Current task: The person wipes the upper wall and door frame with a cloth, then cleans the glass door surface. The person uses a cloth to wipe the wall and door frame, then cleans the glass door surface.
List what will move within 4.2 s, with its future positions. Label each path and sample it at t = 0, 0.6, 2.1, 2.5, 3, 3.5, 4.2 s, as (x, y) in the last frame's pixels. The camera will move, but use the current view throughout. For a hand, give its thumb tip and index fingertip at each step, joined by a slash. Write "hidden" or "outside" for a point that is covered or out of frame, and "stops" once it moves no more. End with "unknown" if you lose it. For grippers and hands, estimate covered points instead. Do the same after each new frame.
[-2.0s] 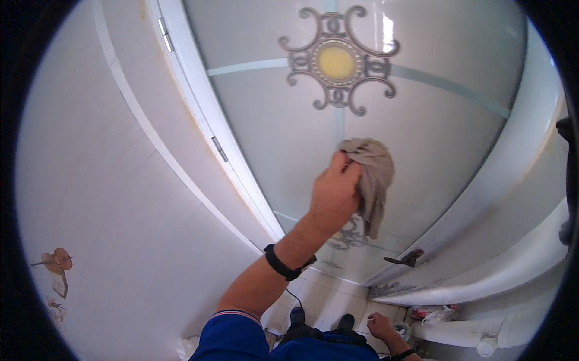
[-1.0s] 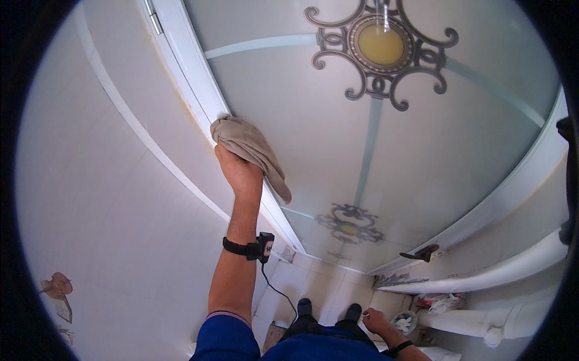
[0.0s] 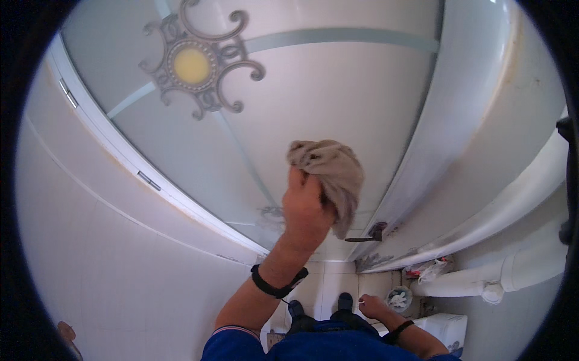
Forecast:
gray-beige cleaning cloth: (336, 174) (368, 151) (224, 175) (349, 185) (381, 219) (406, 193) (362, 219)
left hand: (329, 187)/(322, 166) (345, 169)/(345, 152) (237, 182)/(215, 159) (347, 195)/(340, 167) (363, 243)/(366, 224) (274, 287)/(276, 271) (257, 296)/(257, 284)
right hand: (358, 304)/(359, 301) (370, 302)/(370, 299) (319, 313)/(323, 312) (350, 308)/(350, 307) (386, 260)/(373, 244) (405, 210)/(429, 184) (370, 227)/(375, 216)

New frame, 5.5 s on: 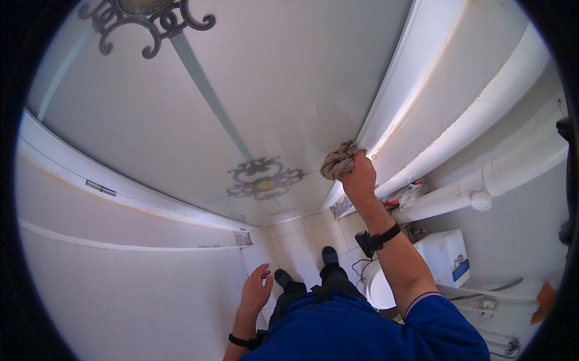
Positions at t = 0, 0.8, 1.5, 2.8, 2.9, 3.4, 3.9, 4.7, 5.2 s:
gray-beige cleaning cloth: (339, 161) (318, 151) (240, 211) (86, 182) (93, 190) (120, 211) (36, 220) hidden (65, 233)
left hand: (272, 277)/(266, 265) (276, 279)/(270, 267) (244, 233)/(222, 217) (103, 195)/(77, 186) (110, 199)/(85, 191) (129, 222)/(109, 217) (47, 218)/(26, 217) unknown
right hand: (339, 168)/(350, 158) (320, 158)/(326, 149) (249, 215)/(247, 202) (290, 237)/(286, 233) (291, 237)/(287, 234) (290, 249)/(286, 244) (288, 249)/(284, 246) (291, 251)/(290, 250) (303, 255)/(303, 252)

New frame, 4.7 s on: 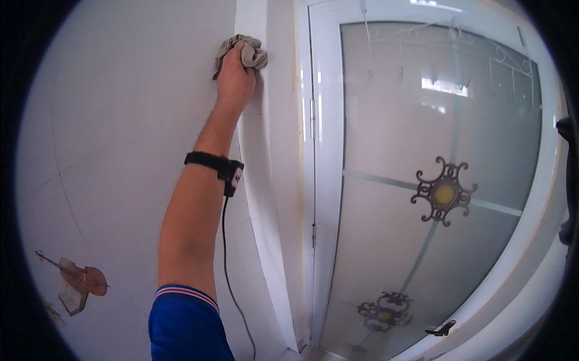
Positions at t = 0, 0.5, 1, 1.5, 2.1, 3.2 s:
gray-beige cleaning cloth: (242, 54) (256, 219) (266, 268) (265, 268) (278, 322) outside
left hand: (247, 65)/(244, 46) (255, 234)/(256, 214) (266, 273)/(259, 262) (271, 276)/(260, 262) (277, 323)/(272, 318) outside/(320, 358)

